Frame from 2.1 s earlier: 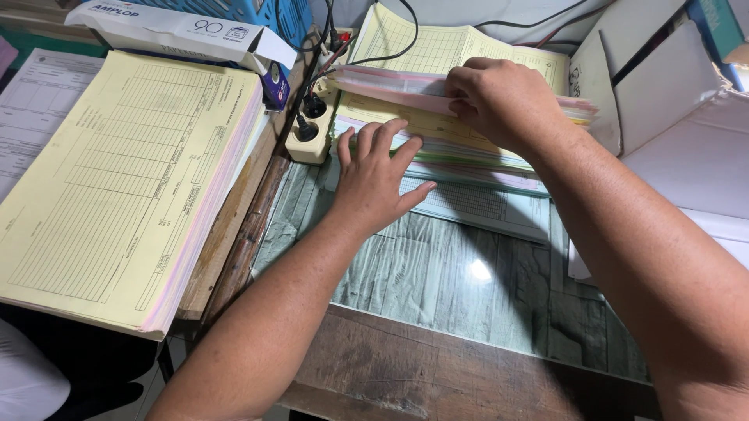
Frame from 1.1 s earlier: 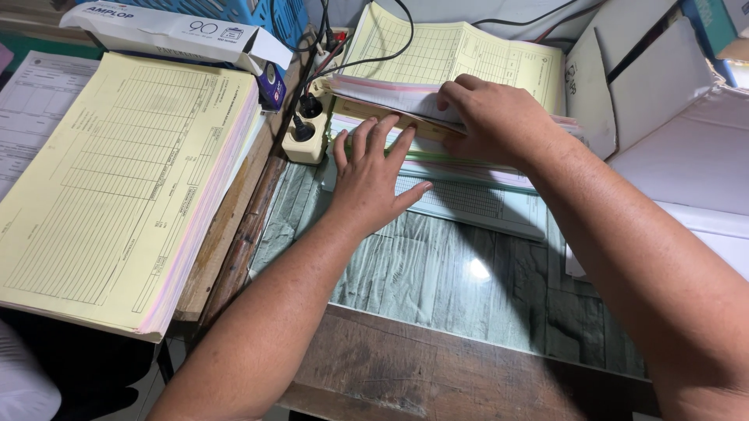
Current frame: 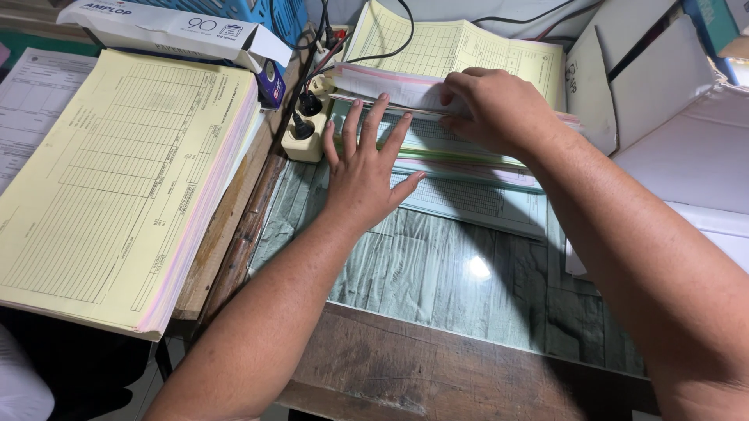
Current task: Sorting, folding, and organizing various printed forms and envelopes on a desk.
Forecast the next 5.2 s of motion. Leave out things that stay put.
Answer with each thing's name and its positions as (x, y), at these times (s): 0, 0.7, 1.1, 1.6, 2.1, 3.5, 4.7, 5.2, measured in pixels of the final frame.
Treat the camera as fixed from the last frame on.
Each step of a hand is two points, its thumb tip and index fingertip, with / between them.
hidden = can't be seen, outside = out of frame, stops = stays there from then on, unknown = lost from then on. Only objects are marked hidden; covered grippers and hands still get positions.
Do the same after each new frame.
stack of yellow and pink forms: (451, 62) (449, 60) (450, 61) (444, 68) (443, 143) (494, 206) (556, 236) (544, 345)
left hand: (424, 173)/(410, 116) (421, 172)/(398, 132) (420, 173)/(394, 149) (417, 177)/(399, 141) (439, 227)/(423, 197) (390, 243)/(350, 169) (414, 296)/(396, 258) (390, 331)/(364, 274)
right hand: (447, 122)/(454, 102) (465, 118)/(444, 106) (466, 106)/(459, 80) (464, 108)/(455, 83) (451, 211)/(435, 197) (603, 231)/(621, 148) (748, 281)/outside (666, 390)/(666, 334)

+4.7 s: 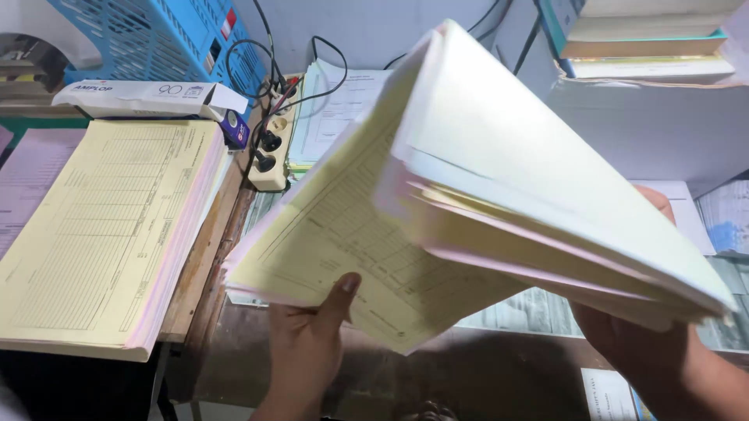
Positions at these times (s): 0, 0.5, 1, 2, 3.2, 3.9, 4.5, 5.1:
stack of yellow and pink forms: (456, 210) (477, 309) (494, 272) (458, 346) (458, 340) stops
white-topped bunch of blue forms: (345, 111) (345, 111) (345, 111) (345, 111) (391, 109) (393, 108) (387, 95) (390, 87)
left hand: (352, 278)/(339, 251) (339, 313)/(312, 268) (363, 299)/(363, 267) (361, 193)/(358, 196) (383, 164)/(393, 142) (386, 152)/(392, 139) (384, 138)/(393, 125) (372, 122)/(389, 106)
right hand: (603, 222)/(618, 161) (593, 336)/(592, 290) (582, 315)/(586, 268) (546, 341)/(534, 317) (551, 340)/(537, 318) (552, 342)/(538, 323) (551, 336)/(542, 312) (550, 338)/(541, 312)

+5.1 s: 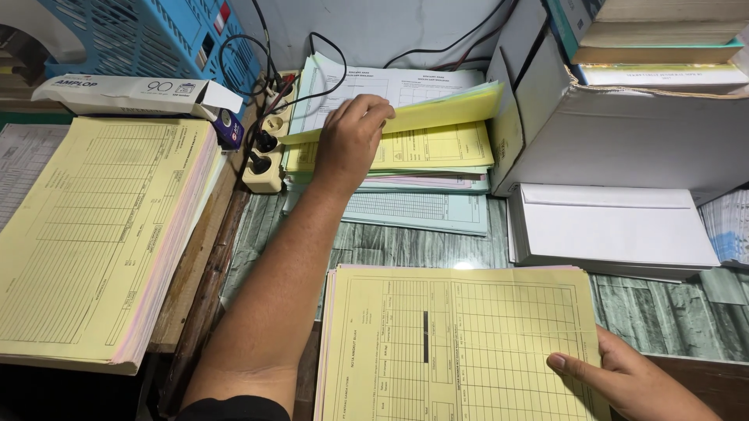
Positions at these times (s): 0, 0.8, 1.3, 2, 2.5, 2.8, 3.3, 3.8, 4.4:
left hand: (373, 128)/(392, 112) (386, 137)/(388, 103) (380, 130)/(389, 109) (384, 131)/(392, 118) (386, 142)/(393, 118) (393, 143)/(394, 120) (425, 148)/(394, 126) (388, 134)/(391, 107) (373, 104)/(386, 92)

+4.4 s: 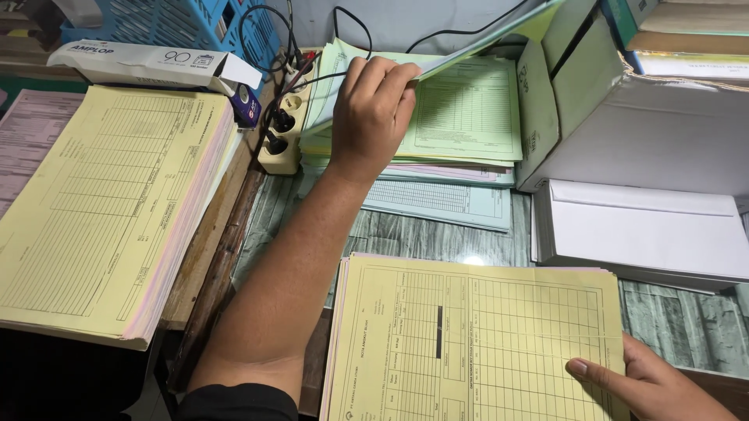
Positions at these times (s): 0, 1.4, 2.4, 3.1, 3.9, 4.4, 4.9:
stack of yellow and pink forms: (477, 346) (470, 359) (476, 342) stops
white-topped bunch of blue forms: (427, 70) (461, 353) (473, 342) stops
bunch of green forms: (431, 115) (431, 115) (420, 111) (411, 99) (416, 104) (413, 89) (412, 99)
left hand: (399, 85)/(415, 72) outside (417, 164)/(408, 171) (417, 164)/(409, 151) (411, 150)/(409, 161) (403, 121)/(410, 103) (416, 161)/(408, 155)
right hand: (575, 355)/(568, 334) (561, 360)/(550, 320) (572, 345)/(555, 310) stops

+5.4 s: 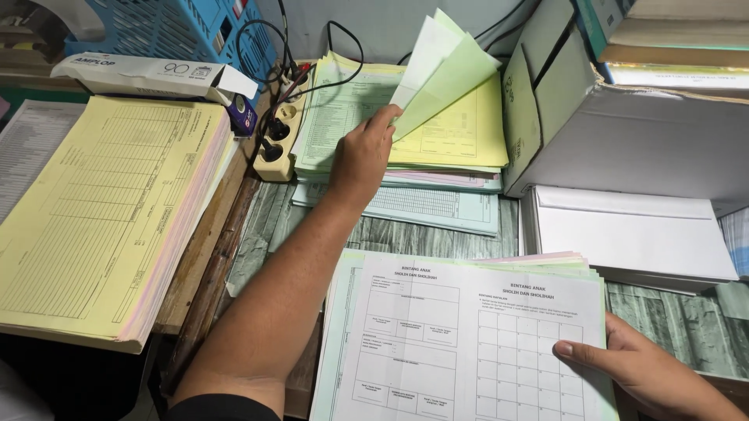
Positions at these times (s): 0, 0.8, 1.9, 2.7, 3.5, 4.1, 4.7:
left hand: (392, 133)/(398, 113) (408, 167)/(399, 165) (389, 127)/(393, 125) (397, 139)/(402, 117) (408, 167)/(398, 162) (390, 123)/(385, 131) (392, 138)/(395, 117)

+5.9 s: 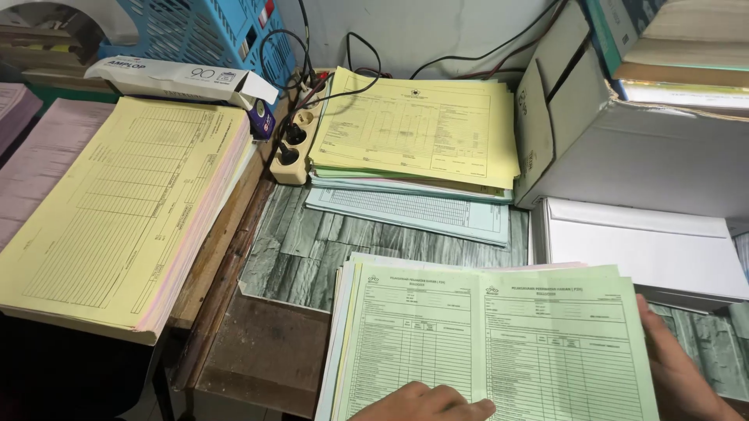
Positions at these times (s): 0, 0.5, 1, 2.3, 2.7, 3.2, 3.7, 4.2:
stack of yellow and pink forms: (482, 349) (479, 353) (495, 301) (427, 345) (471, 318) (436, 333) (464, 276) (474, 292)
bunch of green forms: (483, 351) (475, 355) (490, 337) (427, 348) (466, 334) (436, 339) (452, 306) (468, 305)
left hand: outside/(492, 402) (372, 321)/(315, 267) (327, 325)/(284, 259) (340, 339)/(334, 298) (344, 367)/(309, 313) (337, 362)/(355, 293) (318, 338)/(285, 284) (353, 322)/(329, 276)
right hand: (637, 290)/(558, 313) (582, 350)/(582, 311) (651, 345)/(675, 257) (528, 354)/(516, 317) (563, 356)/(554, 328) (532, 342)/(530, 289) (597, 344)/(607, 302) (576, 323)/(579, 290)

